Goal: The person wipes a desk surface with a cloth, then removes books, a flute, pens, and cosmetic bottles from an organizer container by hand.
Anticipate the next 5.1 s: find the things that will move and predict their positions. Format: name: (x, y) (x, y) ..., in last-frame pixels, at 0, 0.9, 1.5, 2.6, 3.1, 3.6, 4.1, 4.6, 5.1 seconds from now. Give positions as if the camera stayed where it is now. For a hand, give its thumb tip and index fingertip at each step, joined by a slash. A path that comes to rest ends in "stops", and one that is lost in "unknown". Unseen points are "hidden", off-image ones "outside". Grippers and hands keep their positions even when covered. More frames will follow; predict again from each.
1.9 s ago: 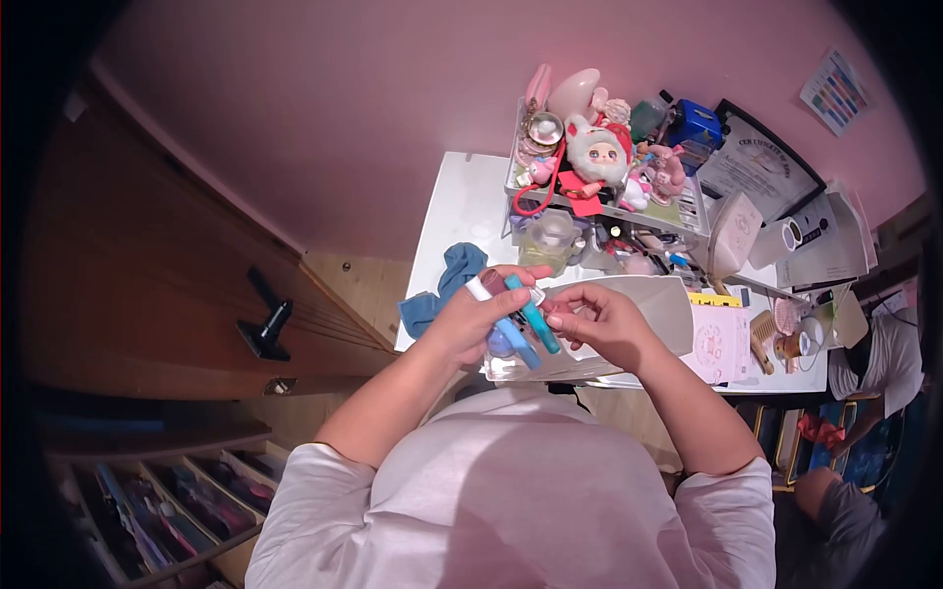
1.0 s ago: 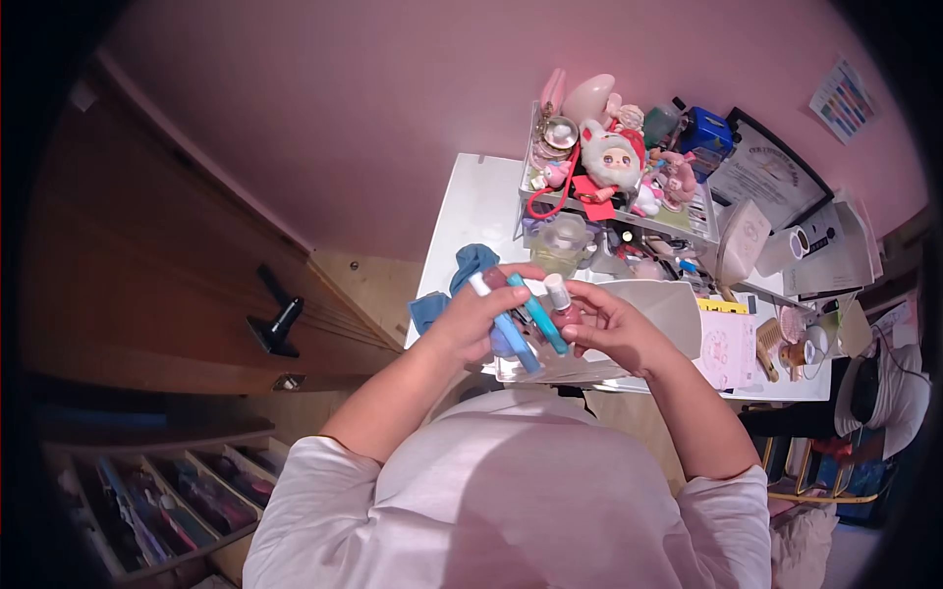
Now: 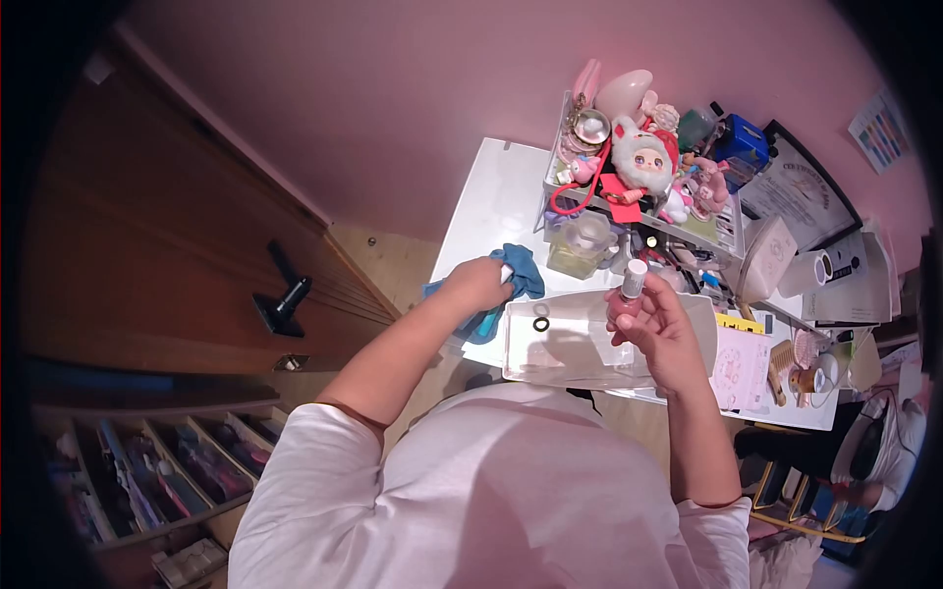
bunch of blue, teal and maroon cosmetic tubes: (486, 306) (458, 286) (494, 302) (552, 297) (581, 294) (586, 295) (593, 294) (598, 293) (599, 303)
pink bottle with white cap: (628, 293) (629, 299) (626, 299) (607, 300) (616, 317) (625, 314) (631, 311) (635, 314) (633, 322)
blue cloth: (510, 283) (501, 277) (515, 285) (484, 337) stops
left hand: (510, 291)/(502, 276) (474, 255)/(486, 243) (513, 286)/(505, 266) (587, 296)/(587, 280) (609, 303)/(610, 284) (619, 309)/(619, 289) (628, 307)/(627, 287) (625, 306)/(621, 284) (624, 317)/(626, 296)
right hand: (621, 320)/(630, 271) (621, 329)/(633, 278) (617, 330)/(627, 279) (596, 328)/(612, 283) (606, 347)/(621, 299) (613, 343)/(641, 295) (618, 343)/(643, 290) (618, 339)/(641, 293) (622, 349)/(630, 311)

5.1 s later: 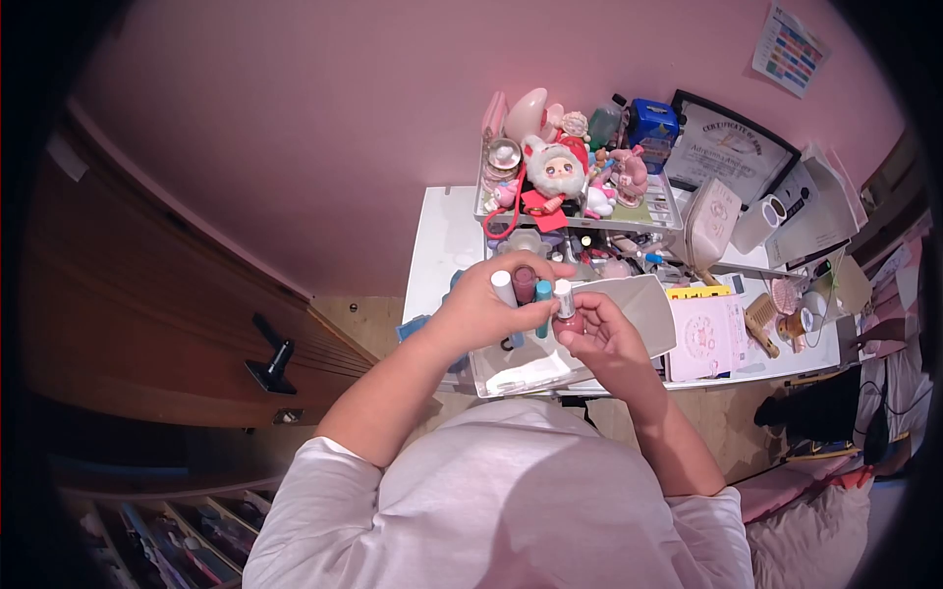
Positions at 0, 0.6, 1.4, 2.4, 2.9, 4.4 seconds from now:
bunch of blue, teal and maroon cosmetic tubes: (525, 302) (526, 310) (526, 322) (529, 322) (532, 323) (524, 326)
pink bottle with white cap: (567, 312) (583, 282) (561, 273) (564, 282) (567, 286) (555, 280)
left hand: (552, 309)/(547, 290) (554, 296)/(548, 277) (528, 286)/(535, 279) stops
right hand: (563, 339)/(563, 303) (572, 313)/(587, 259) (568, 301)/(580, 221) (579, 286)/(586, 251) (574, 300)/(584, 267) (558, 279)/(575, 266)

